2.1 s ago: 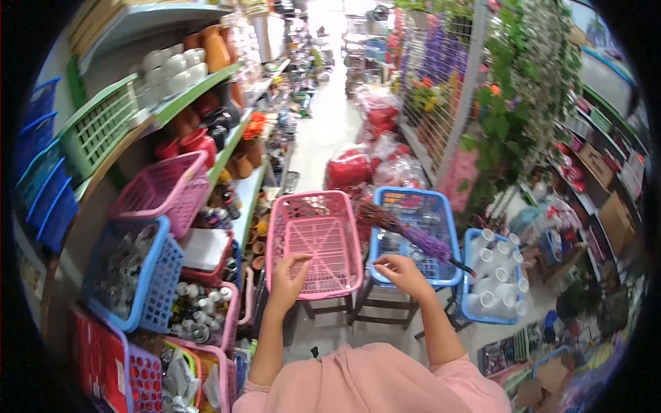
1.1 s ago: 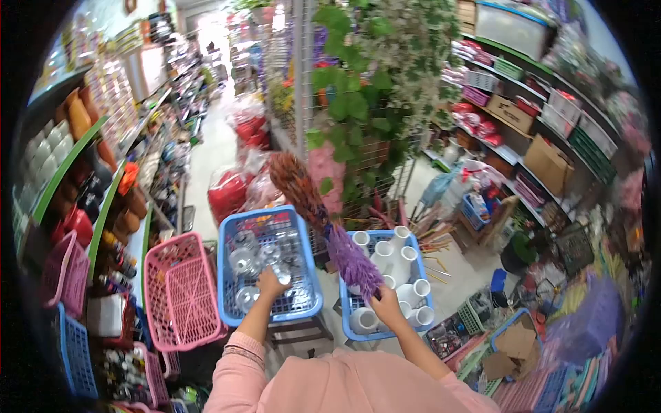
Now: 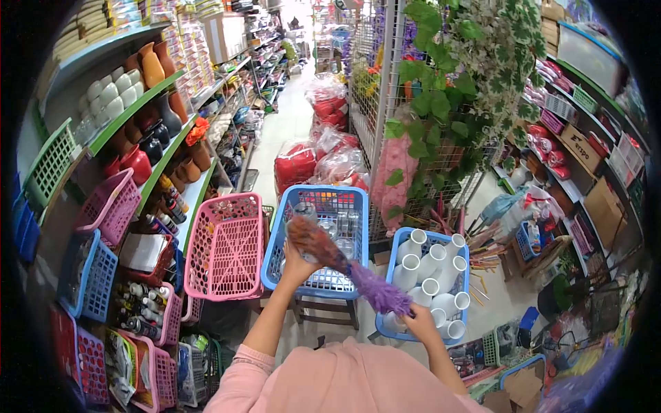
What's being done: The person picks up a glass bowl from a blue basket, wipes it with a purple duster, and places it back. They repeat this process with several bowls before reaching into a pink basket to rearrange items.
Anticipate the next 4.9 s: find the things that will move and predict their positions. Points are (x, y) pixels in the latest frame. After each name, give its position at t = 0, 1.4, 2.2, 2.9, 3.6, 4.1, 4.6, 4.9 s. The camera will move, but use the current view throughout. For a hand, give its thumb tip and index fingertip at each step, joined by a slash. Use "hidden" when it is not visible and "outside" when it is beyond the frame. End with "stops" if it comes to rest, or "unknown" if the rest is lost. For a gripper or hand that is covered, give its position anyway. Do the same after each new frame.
purple and brown feather duster: (353, 271) (384, 250) (362, 264) (358, 272) (355, 280) (352, 271) (322, 221) (315, 234)
small clear glass bowl: (307, 251) (308, 256) (304, 252) (286, 238) (290, 248) (298, 258) (258, 265) (229, 279)
left hand: (323, 261)/(306, 230) (321, 270)/(280, 233) (293, 260)/(302, 242) (272, 244)/(285, 232) (286, 247)/(301, 238) (283, 250)/(300, 245) (239, 265)/(259, 258) (212, 280)/(227, 271)
right hand: (398, 316)/(403, 310) (415, 299)/(420, 297) (404, 309)/(407, 305) (398, 318)/(401, 317) (403, 317)/(407, 313) (401, 311)/(404, 305) (358, 263)/(362, 256) (353, 273)/(357, 258)

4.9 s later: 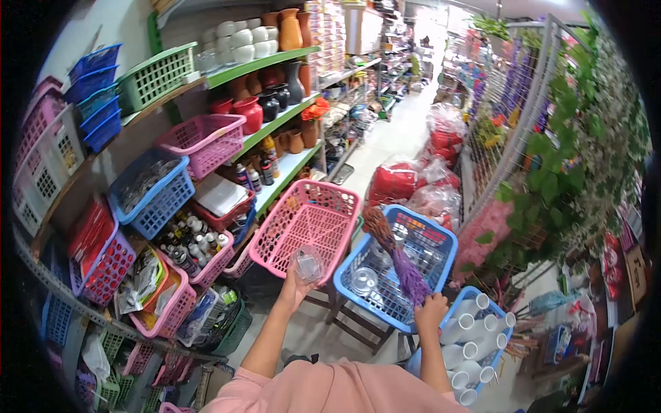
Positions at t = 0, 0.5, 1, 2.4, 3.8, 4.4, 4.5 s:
small clear glass bowl: (308, 265) (244, 245) (169, 242) hidden hidden hidden hidden
left hand: (292, 260)/(308, 257) (246, 257)/(236, 233) (179, 253)/(156, 222) (142, 189)/(134, 188) (248, 236)/(253, 225) (372, 280)/(375, 271) (376, 281)/(379, 269)
right hand: (416, 309)/(426, 297) (289, 279)/(291, 245) (183, 255)/(168, 228) (140, 167)/(137, 154) (269, 248)/(274, 242) (418, 309)/(427, 303) (420, 307)/(429, 304)

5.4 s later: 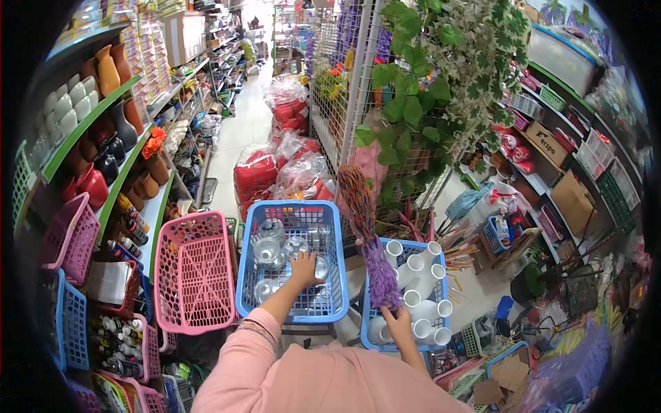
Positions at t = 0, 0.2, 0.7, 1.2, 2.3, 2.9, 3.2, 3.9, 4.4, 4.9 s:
purple and brown feather duster: (371, 246) (371, 249) (329, 277) (311, 290) (331, 274) (336, 273) (325, 275) (309, 286) (302, 281) (310, 276)
small clear glass bowl: (319, 268) (318, 270) (277, 263) (248, 269) (259, 269) (252, 267) (268, 274) (238, 264) (262, 269) (272, 275)
left hand: (323, 283)/(314, 253) (322, 283)/(312, 254) (291, 278)/(259, 239) (233, 264)/(248, 249) (234, 258)/(254, 246) (229, 260)/(242, 250) (265, 269)/(262, 260) (214, 266)/(229, 252) (237, 262)/(273, 253) (241, 263)/(277, 258)
right hand: (382, 306)/(384, 302) (383, 312)/(385, 311) (371, 316)/(374, 319) (365, 319)/(369, 316) (391, 302)/(398, 294) (385, 303)/(393, 298) (379, 303)/(385, 298) (360, 316)/(365, 314) (353, 314)/(359, 309) (359, 311)/(364, 304)

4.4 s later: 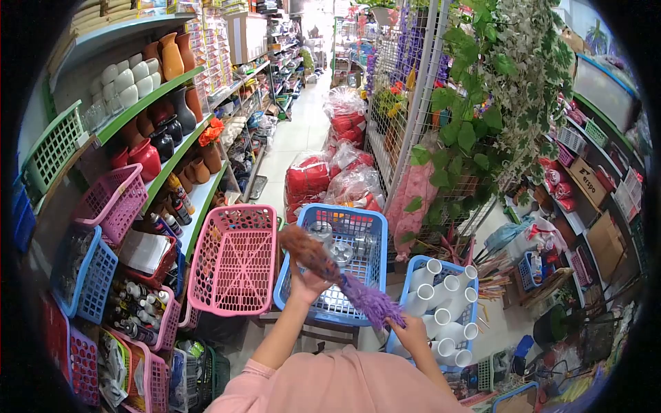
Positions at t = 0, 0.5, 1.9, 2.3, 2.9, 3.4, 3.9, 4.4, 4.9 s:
purple and brown feather duster: (344, 282) (352, 279) (313, 253) (313, 253) (313, 253) (313, 253) (313, 253) (313, 253) (335, 251)
small clear glass bowl: (308, 264) (317, 272) (194, 282) (104, 257) (58, 266) hidden hidden hidden hidden
left hand: (286, 253)/(321, 252) (290, 255)/(325, 257) (188, 293)/(187, 280) (76, 283)/(66, 276) (69, 290)/(69, 292) (70, 291)/(68, 292) (66, 289)/(66, 289) (95, 283)/(93, 277) (286, 284)/(288, 276)
right hand: (387, 320)/(392, 317) (392, 319)/(398, 314) (199, 304)/(186, 266) (111, 276)/(104, 242) (65, 278)/(54, 263) (53, 275)/(53, 269) (59, 272)/(61, 269) (145, 267)/(145, 260) (364, 287)/(372, 276)

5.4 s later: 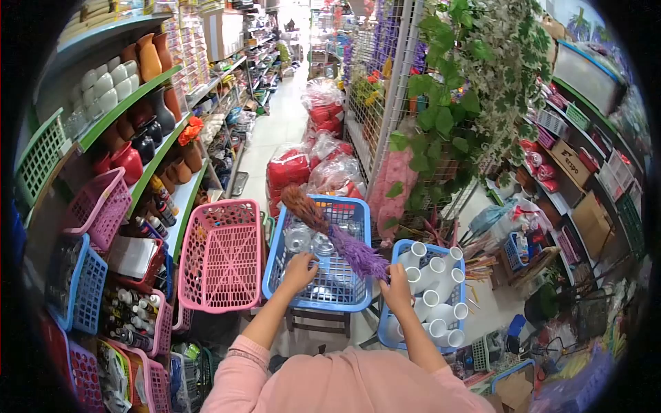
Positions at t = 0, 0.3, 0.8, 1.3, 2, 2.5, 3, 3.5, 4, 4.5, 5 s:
purple and brown feather duster: (336, 234) (399, 236) (404, 274) (404, 262) (368, 267) (373, 276) (382, 287) (378, 285) (378, 270) (368, 276) (363, 272)
small clear glass bowl: (322, 245) (322, 245) (327, 237) (341, 255) (305, 233) (317, 240) (327, 237) (327, 251) (332, 264) (323, 266) (308, 253)
left hand: (317, 267)/(315, 261) (328, 257)/(329, 247) (332, 256)/(330, 233) (347, 267)/(338, 242) (286, 229)/(304, 227) (312, 233)/(326, 231) (313, 239)/(329, 236) (320, 250)/(324, 245) (333, 274)/(331, 256) (328, 281)/(319, 249) (293, 263)/(306, 240)
right hand: (380, 280)/(386, 271) (404, 302)/(406, 298) (413, 332)/(416, 328) (412, 318)/(416, 312) (405, 307)/(410, 305) (414, 316)/(419, 313) (415, 328)/(420, 325) (415, 324)/(421, 320) (414, 314)/(421, 311) (410, 314)/(416, 311) (404, 311)/(408, 310)

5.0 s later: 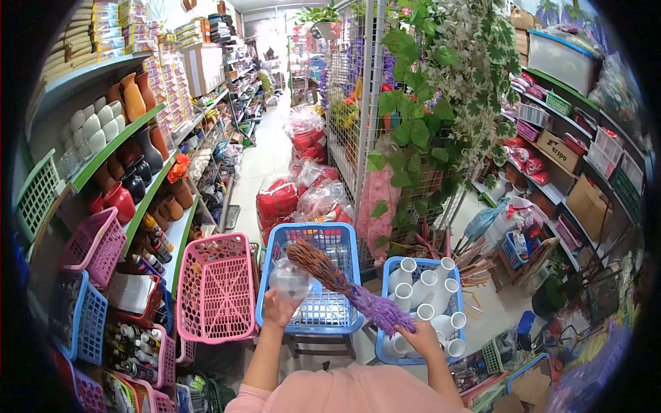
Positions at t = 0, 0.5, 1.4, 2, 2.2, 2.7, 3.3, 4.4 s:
purple and brown feather duster: (352, 293) (351, 300) (332, 301) (315, 280) (308, 262) (306, 268) (306, 268) hidden
small clear glass bowl: (290, 281) (281, 273) (298, 288) (276, 283) (257, 290) (217, 310) (114, 336) hidden
left hand: (278, 291)/(290, 268) (260, 274)/(273, 260) (292, 281)/(312, 269) (254, 286)/(286, 277) (237, 296)/(267, 285) (203, 317)/(218, 302) (117, 350)/(114, 337) (66, 346)/(61, 349)
right hand: (395, 328)/(401, 326) (395, 335)/(403, 337) (379, 331)/(387, 326) (362, 312)/(369, 308) (347, 292)/(356, 287) (271, 309)/(273, 277) (125, 354)/(106, 322) (64, 336)/(54, 320)

